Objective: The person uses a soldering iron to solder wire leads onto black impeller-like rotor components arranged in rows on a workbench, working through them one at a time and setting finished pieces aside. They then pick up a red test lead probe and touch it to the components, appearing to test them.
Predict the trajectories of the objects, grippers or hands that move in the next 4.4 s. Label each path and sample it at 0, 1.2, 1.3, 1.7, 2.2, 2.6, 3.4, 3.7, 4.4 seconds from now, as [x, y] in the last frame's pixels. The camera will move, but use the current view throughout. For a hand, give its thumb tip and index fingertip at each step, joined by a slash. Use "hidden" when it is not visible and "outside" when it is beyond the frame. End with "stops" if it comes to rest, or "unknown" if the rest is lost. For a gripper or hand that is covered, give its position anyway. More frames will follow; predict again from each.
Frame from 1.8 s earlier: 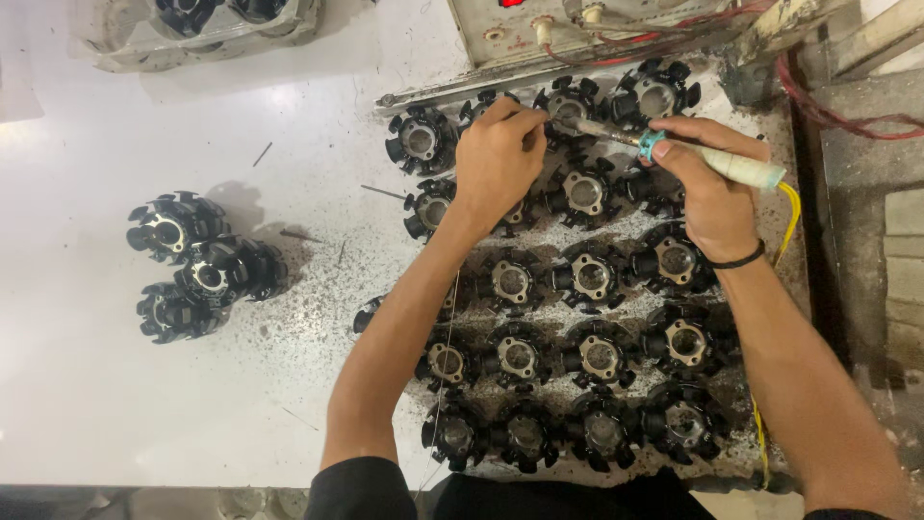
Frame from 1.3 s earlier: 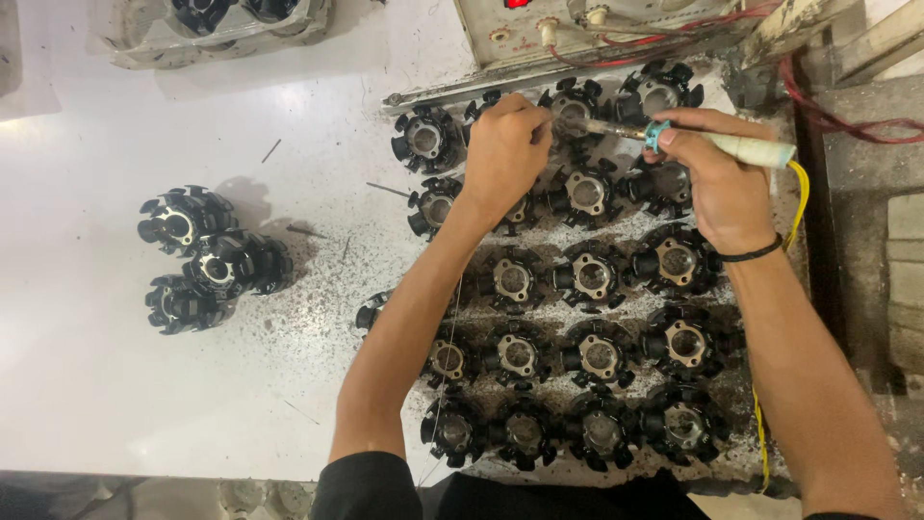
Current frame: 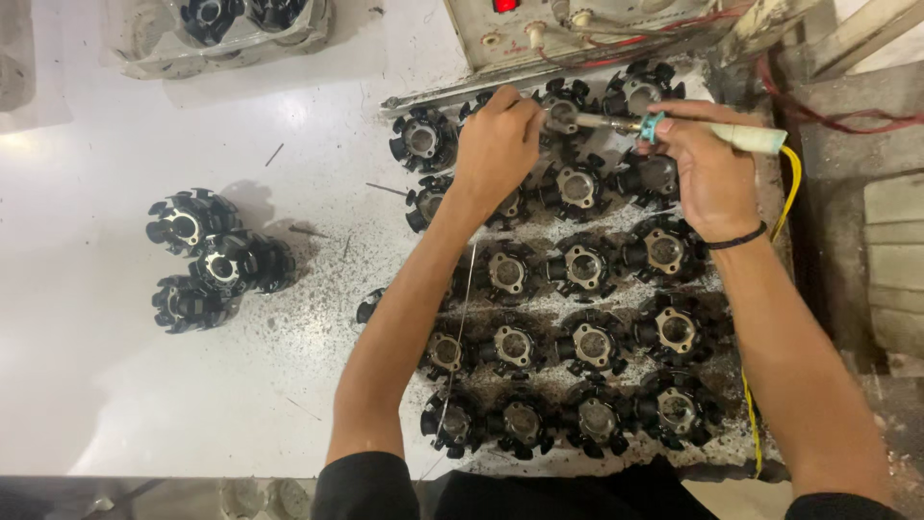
cream soldering iron with teal collar: [679, 131] [736, 161] [739, 161] [742, 162] [744, 164] [745, 159] [758, 253] stops
thin solder wire: [468, 286] [487, 267] [493, 264] [495, 268] [506, 271] [511, 272] [507, 324] stops
left hand: [540, 113]/[538, 113] [601, 97]/[614, 94] [601, 97]/[616, 95] [607, 95]/[617, 94] [612, 98]/[616, 97] [616, 94]/[614, 93] [615, 179]/[628, 171] [623, 170]/[635, 167] [623, 179]/[634, 173]
right hand: [674, 121]/[664, 108] [727, 153]/[723, 134] [727, 151]/[723, 135] [732, 149]/[730, 135] [732, 150]/[730, 134] [740, 149]/[740, 132] [743, 242]/[747, 224] stops

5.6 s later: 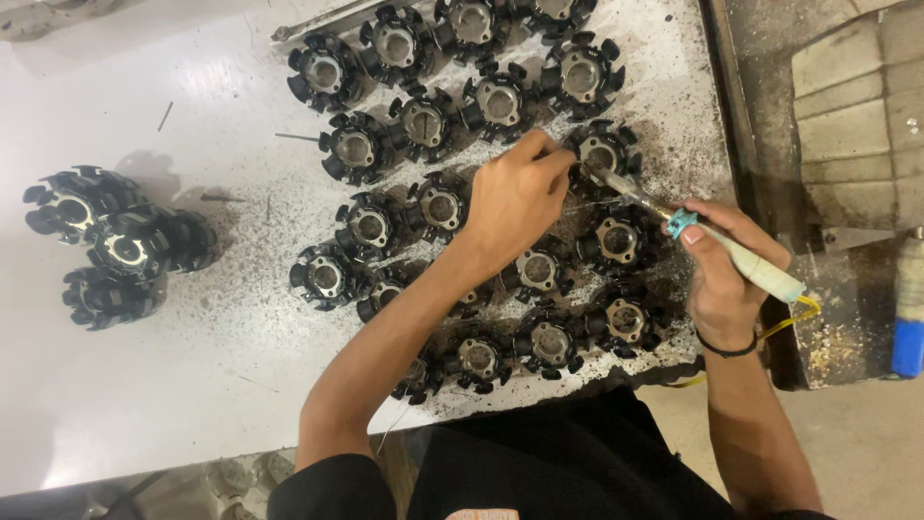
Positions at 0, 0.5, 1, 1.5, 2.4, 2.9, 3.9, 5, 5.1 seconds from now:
cream soldering iron with teal collar: [707, 240] [707, 240] [712, 240] [707, 240] [730, 325] [739, 305] [737, 320] [733, 422] [740, 413]
thin solder wire: [416, 381] [403, 407] [404, 411] [399, 415] hidden hidden hidden hidden hidden
left hand: [560, 175]/[570, 163] [563, 173]/[579, 163] [571, 168]/[578, 163] [569, 165]/[575, 156] [585, 260]/[591, 246] [584, 270]/[594, 248] [585, 259]/[593, 243] [595, 347]/[603, 332] [592, 350]/[602, 330]
right hand: [693, 229]/[690, 212] [693, 233]/[688, 211] [700, 232]/[697, 210] [701, 233]/[699, 209] [718, 321]/[715, 299] [732, 307]/[723, 284] [732, 319]/[725, 296] [727, 418]/[719, 390] [736, 410]/[724, 383]

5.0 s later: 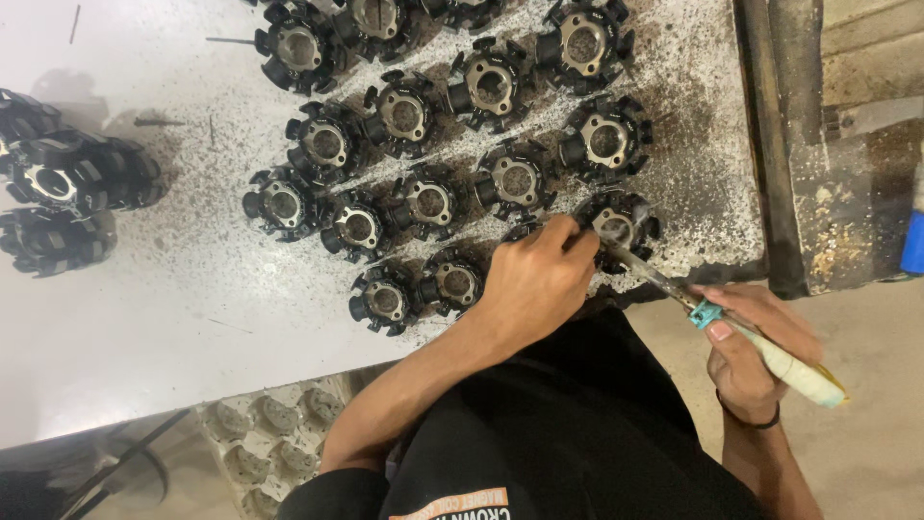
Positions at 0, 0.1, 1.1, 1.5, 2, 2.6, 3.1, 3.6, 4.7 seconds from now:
cream soldering iron with teal collar: [728, 329] [735, 319] [737, 323] [839, 330] [918, 229] [882, 205] stops
blue-handled soldering iron: [920, 195] [920, 195] [920, 195] [920, 195] [920, 195] outside [713, 298] [736, 288] [747, 361]
thin solder wire: hidden hidden hidden hidden hidden hidden [684, 339] [707, 330] [473, 309]
left hand: [583, 261]/[591, 244] [579, 265]/[590, 242] [577, 262]/[588, 239] [579, 256]/[582, 235] [590, 252]/[590, 231] [610, 314]/[631, 304] [698, 345]/[714, 334] [689, 333]/[710, 324] [586, 274]/[600, 253]
right hand: [721, 325]/[713, 299] [731, 318]/[719, 291] [733, 326]/[724, 298] [827, 322]/[828, 300] outside/[886, 224] [911, 217]/outside [708, 321]/[746, 313] [791, 345]/[769, 255] [747, 358]/[769, 334]

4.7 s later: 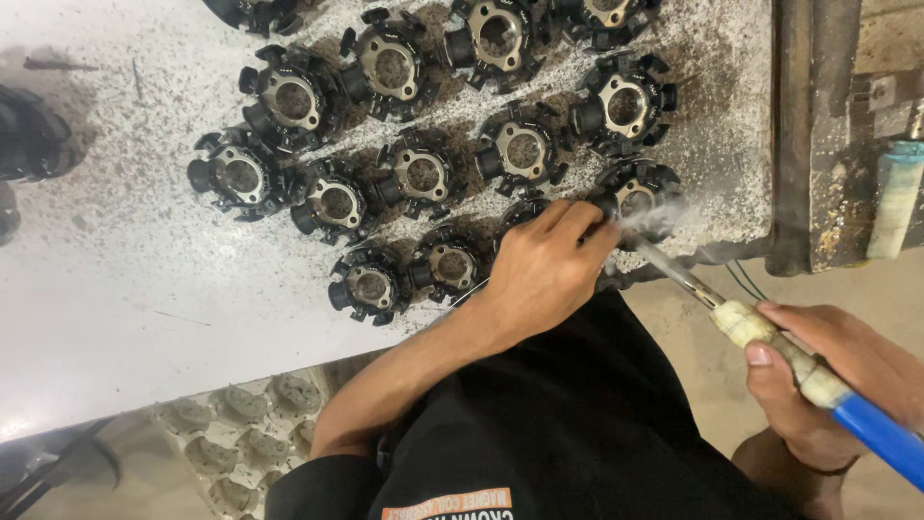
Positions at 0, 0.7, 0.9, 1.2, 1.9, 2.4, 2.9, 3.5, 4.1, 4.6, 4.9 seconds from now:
blue-handled soldering iron: [765, 342] [770, 231] [768, 225] [768, 210] [755, 85] [751, 37] outside outside outside outside outside
thin solder wire: [471, 290] [598, 133] [610, 139] [534, 190] [389, 289] [395, 296] [394, 213] [411, 210] [419, 194] [401, 170] [391, 157]
left hand: [593, 251]/[610, 228] [552, 150]/[579, 130] [565, 150]/[584, 138] [582, 150]/[600, 124] [530, 34]/[552, 16] [558, 38]/[584, 1] outside outside outside unknown
right hand: [759, 337]/[781, 313] [788, 247]/[808, 225] [782, 250]/[800, 229] [786, 234]/[804, 197] [796, 112]/[810, 97] [791, 66]/[805, 33] outside outside outside outside outside

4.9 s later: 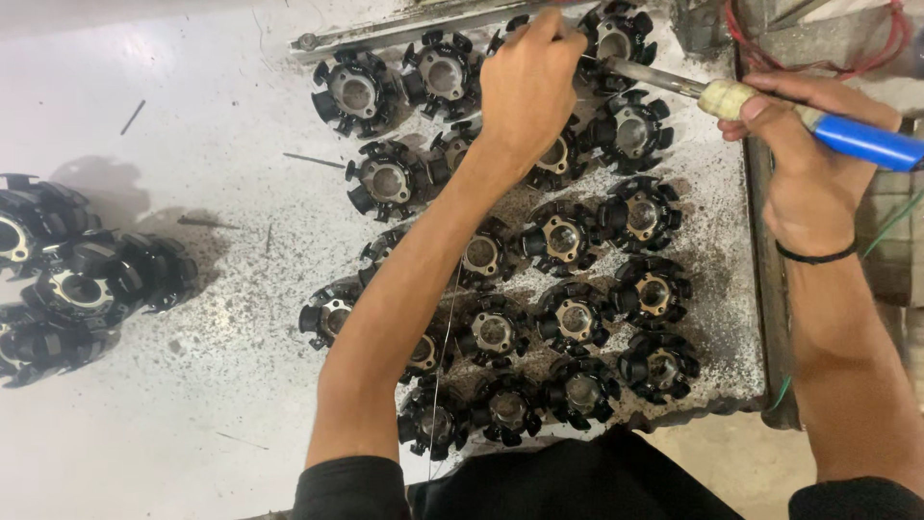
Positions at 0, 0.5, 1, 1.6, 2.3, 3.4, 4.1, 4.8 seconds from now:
blue-handled soldering iron: [742, 105] [741, 61] [677, 101] [647, 93] [696, 96] [707, 212] [676, 318] [702, 381]
thin solder wire: [452, 303] [459, 309] [428, 312] [430, 323] [433, 327] [430, 403] [421, 472] [419, 514]
left hand: [555, 65]/[571, 54] [584, 63]/[596, 49] [482, 84]/[503, 60] [491, 94]/[505, 78] [490, 87]/[492, 76] [507, 177]/[515, 165] [516, 266]/[533, 252] [507, 317]/[524, 297]
right hand: [752, 104]/[760, 86] [757, 50]/[755, 48] [689, 105]/[692, 84] [648, 90]/[656, 68] [707, 94]/[706, 75] [715, 212]/[711, 192] [677, 318]/[690, 296] [718, 385]/[716, 363]

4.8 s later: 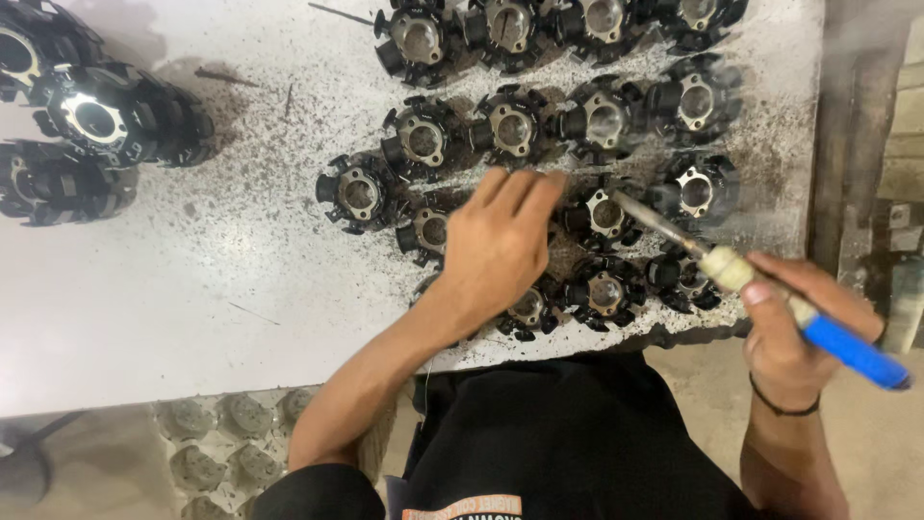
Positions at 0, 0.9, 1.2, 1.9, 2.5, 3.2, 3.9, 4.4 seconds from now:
blue-handled soldering iron: [741, 279] [737, 317] [716, 402] [695, 424] [659, 405] [626, 420] [664, 322] [629, 316]
thin solder wire: [427, 387] hidden hidden [457, 358] hidden hidden hidden hidden
left hand: [535, 202]/[557, 177] [561, 245]/[574, 227] [536, 304]/[563, 280] [564, 331]/[584, 310] [477, 347]/[498, 318] [490, 353]/[507, 322] [472, 266]/[487, 241] [488, 268]/[499, 239]
right hand: [759, 280]/[760, 260] [740, 323]/[755, 300] [728, 402]/[737, 385] [695, 422]/[713, 399] [673, 412]/[680, 386] [631, 424]/[642, 402] [669, 328]/[681, 314] [640, 327]/[648, 296]

